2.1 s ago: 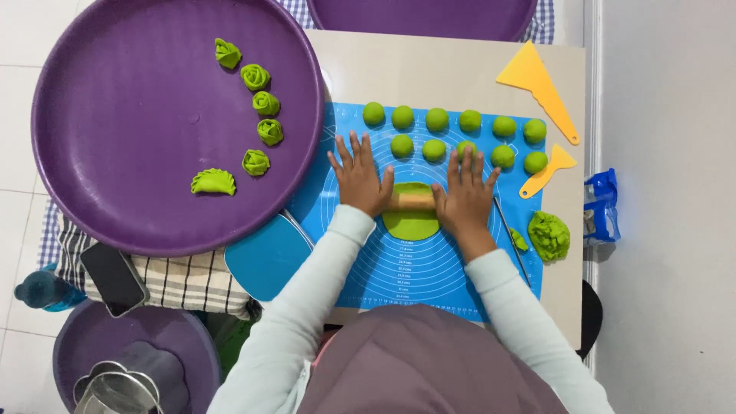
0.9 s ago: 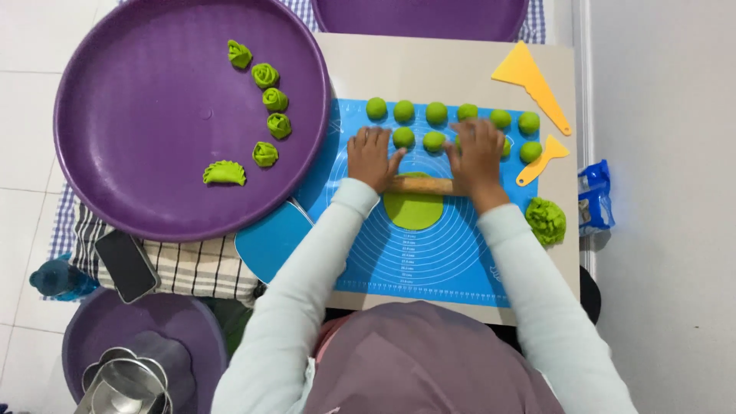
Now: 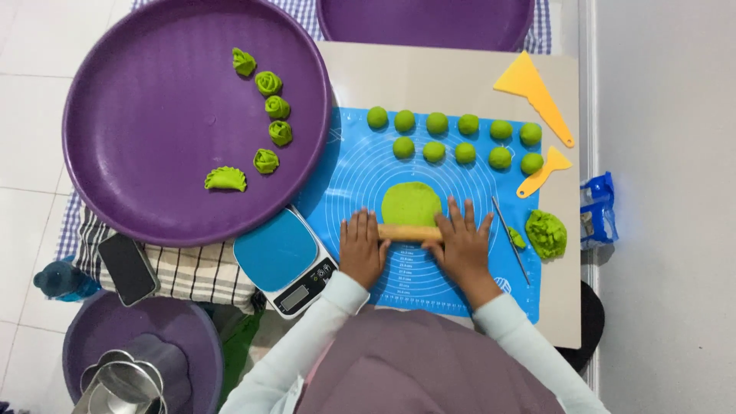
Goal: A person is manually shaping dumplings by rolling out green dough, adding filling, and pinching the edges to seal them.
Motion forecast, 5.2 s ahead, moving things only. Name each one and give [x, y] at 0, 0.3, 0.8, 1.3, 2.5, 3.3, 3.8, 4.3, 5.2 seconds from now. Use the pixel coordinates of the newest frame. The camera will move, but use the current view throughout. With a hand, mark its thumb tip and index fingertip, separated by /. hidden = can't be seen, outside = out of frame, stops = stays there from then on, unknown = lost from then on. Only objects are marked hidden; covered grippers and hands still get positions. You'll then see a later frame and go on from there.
wooden rolling pin: [411, 233] [418, 200] [412, 187] [412, 186] [423, 241] [536, 246] [530, 250] [488, 229] [422, 201]
flat green dough disc: [412, 209] [414, 212] [412, 211] [411, 213] [414, 211] [416, 207] [432, 215] [418, 212] [417, 210]
left hand: [389, 241]/[373, 215] [386, 212]/[381, 194] [394, 176]/[374, 139] [400, 174]/[375, 136] [392, 235]/[386, 213] [423, 184]/[421, 179] [434, 201]/[431, 196] [372, 200]/[360, 173] [405, 165]/[382, 131]
right hand: [422, 242]/[436, 213] [439, 206]/[447, 187] [427, 165]/[444, 131] [425, 163]/[444, 129] [444, 253]/[448, 233] [510, 281]/[513, 280] [506, 280]/[510, 277] [489, 269]/[501, 257] [442, 177]/[464, 146]

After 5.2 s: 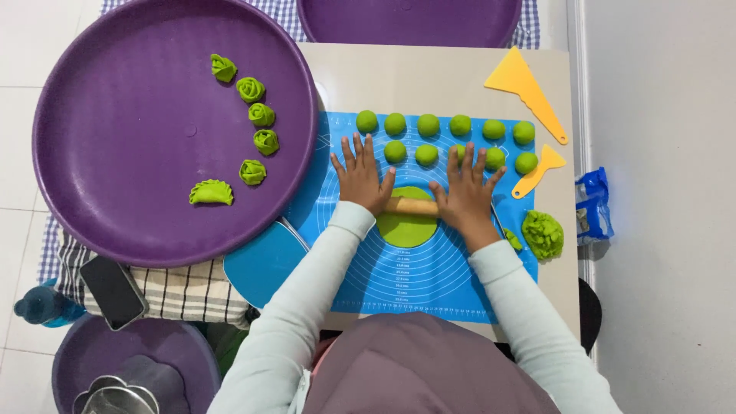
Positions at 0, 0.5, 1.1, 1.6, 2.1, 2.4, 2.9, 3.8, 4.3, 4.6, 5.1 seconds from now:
wooden rolling pin: [412, 207] [412, 192] [413, 235] [416, 239] [415, 216] [409, 229] [411, 225] [387, 236] [364, 231] [344, 196] [331, 219]
left hand: [393, 170]/[368, 135] [391, 148]/[368, 115] [390, 242]/[372, 206] [380, 238]/[376, 221] [393, 172]/[377, 147] [387, 203]/[365, 175] [435, 198]/[422, 155] [386, 215]/[391, 185] [349, 207]/[361, 191] [357, 204]/[353, 179] [395, 285]/[386, 247]
right hand: [432, 181]/[453, 148] [432, 153]/[460, 120] [434, 241]/[450, 209] [446, 237]/[453, 219] [430, 168]/[445, 143] [422, 200]/[442, 163] [425, 245]/[433, 221] [390, 263]/[398, 228] [380, 268]/[363, 234] [343, 224]/[343, 198] [454, 270]/[468, 233]

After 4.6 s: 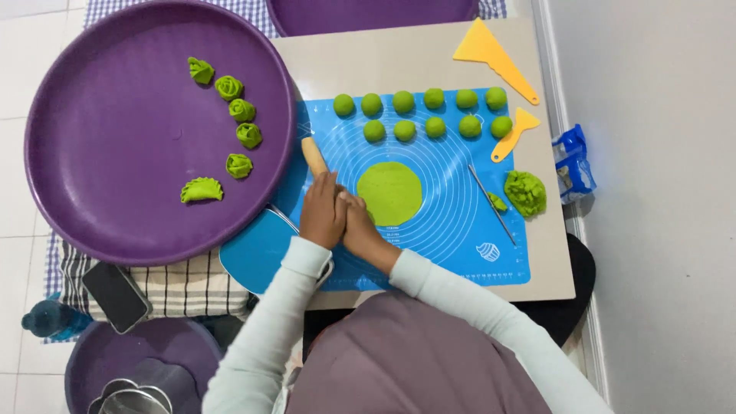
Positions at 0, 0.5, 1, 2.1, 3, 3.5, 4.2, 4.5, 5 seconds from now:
wooden rolling pin: [325, 185] [306, 204] [297, 221] stops
small piece of green dough: [497, 201] [497, 201] [497, 201] hidden hidden hidden [531, 197] [577, 189] [460, 213]
left hand: [342, 196]/[337, 173] [387, 272]/[375, 235] [374, 290]/[369, 269] [395, 261]/[396, 258] [414, 242]/[417, 236] [516, 204]/[524, 171] [527, 194]/[526, 189] [521, 200]/[519, 195] [450, 214]/[449, 188]
right hand: [332, 217]/[330, 192] [444, 252]/[454, 215] [498, 227]/[494, 218] [503, 209]/[505, 206] [537, 201]/[528, 187] [520, 190]/[522, 187] [539, 188]/[532, 187] [581, 183]/[577, 178] [465, 211]/[462, 194]

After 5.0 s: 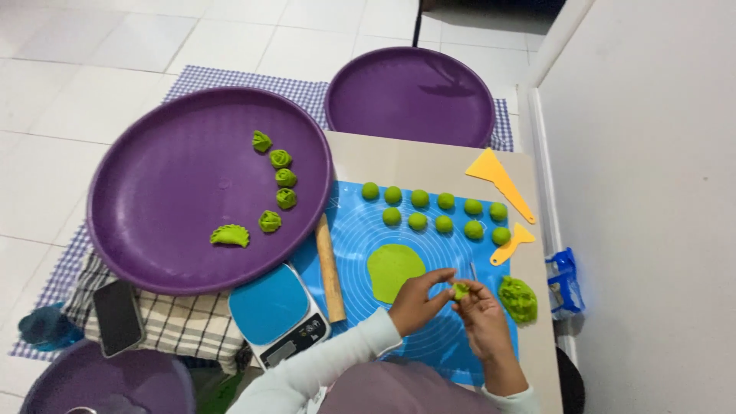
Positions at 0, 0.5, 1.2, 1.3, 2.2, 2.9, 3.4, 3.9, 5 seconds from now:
small piece of green dough: [461, 291] [406, 285] [414, 290] [402, 294] [404, 291] [405, 287] [406, 284] [404, 283] [379, 280]
left hand: [451, 295]/[453, 272] [404, 287]/[410, 273] [407, 305]/[412, 277] [409, 301]/[412, 275] [409, 297]/[414, 277] [407, 294]/[415, 274] [406, 289]/[410, 268] [401, 281]/[408, 278] [384, 279]/[391, 282]
right hand: [464, 298]/[462, 283] [416, 274]/[407, 273] [414, 289]/[413, 282] [405, 297]/[403, 285] [405, 295]/[406, 284] [403, 294]/[409, 289] [416, 283]/[412, 273] [450, 287]/[455, 271] [519, 290]/[521, 284]

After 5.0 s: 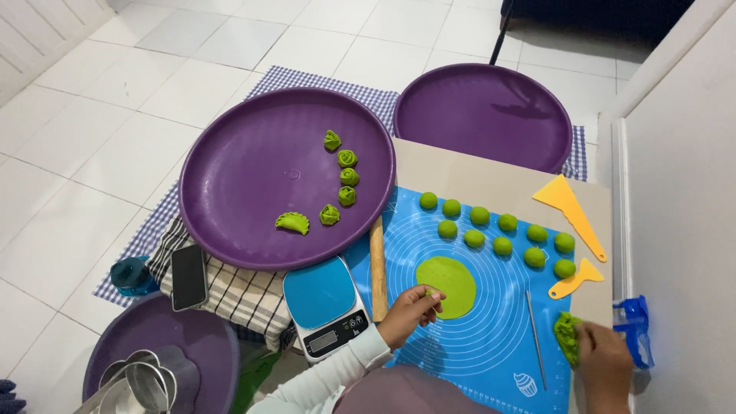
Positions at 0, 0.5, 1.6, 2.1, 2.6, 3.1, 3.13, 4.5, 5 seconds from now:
small piece of green dough: [432, 294] [430, 293] [446, 316] [446, 327] [398, 292] [405, 295] [405, 295] [438, 319] [437, 329]
left hand: [437, 295]/[443, 298] [432, 295]/[441, 296] [447, 315]/[455, 327] [450, 333]/[451, 341] [395, 288]/[405, 286] [406, 295]/[418, 297] [405, 294]/[418, 297] [435, 322]/[443, 316] [438, 329]/[446, 329]
right hand: [582, 332]/[584, 326] [576, 355]/[583, 338] [450, 327]/[448, 318] [446, 340]/[456, 336] [557, 335]/[558, 340] [569, 348]/[570, 351] [572, 348]/[571, 351] [438, 321]/[440, 322] [445, 329]/[440, 319]

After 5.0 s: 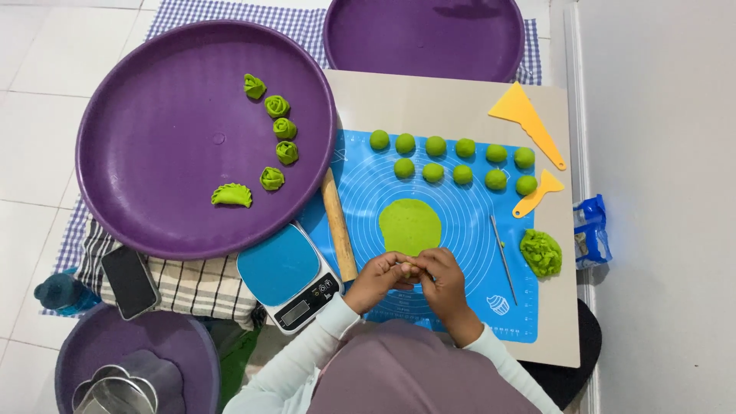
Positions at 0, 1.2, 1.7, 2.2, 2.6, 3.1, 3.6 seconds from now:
small piece of green dough: [406, 265] [411, 270] [423, 268] [411, 268] [410, 270] [417, 270] [410, 278]
left hand: [407, 264]/[415, 262] [411, 266]/[425, 266] [415, 275]/[431, 268] [409, 273]/[420, 267] [403, 265]/[417, 255] [413, 276]/[418, 266] [407, 272]/[417, 272]
right hand: [414, 264]/[407, 256] [399, 287]/[402, 250] [426, 273]/[411, 267] [418, 271]/[395, 246] [400, 282]/[395, 250] [426, 260]/[407, 274] [396, 289]/[394, 254]

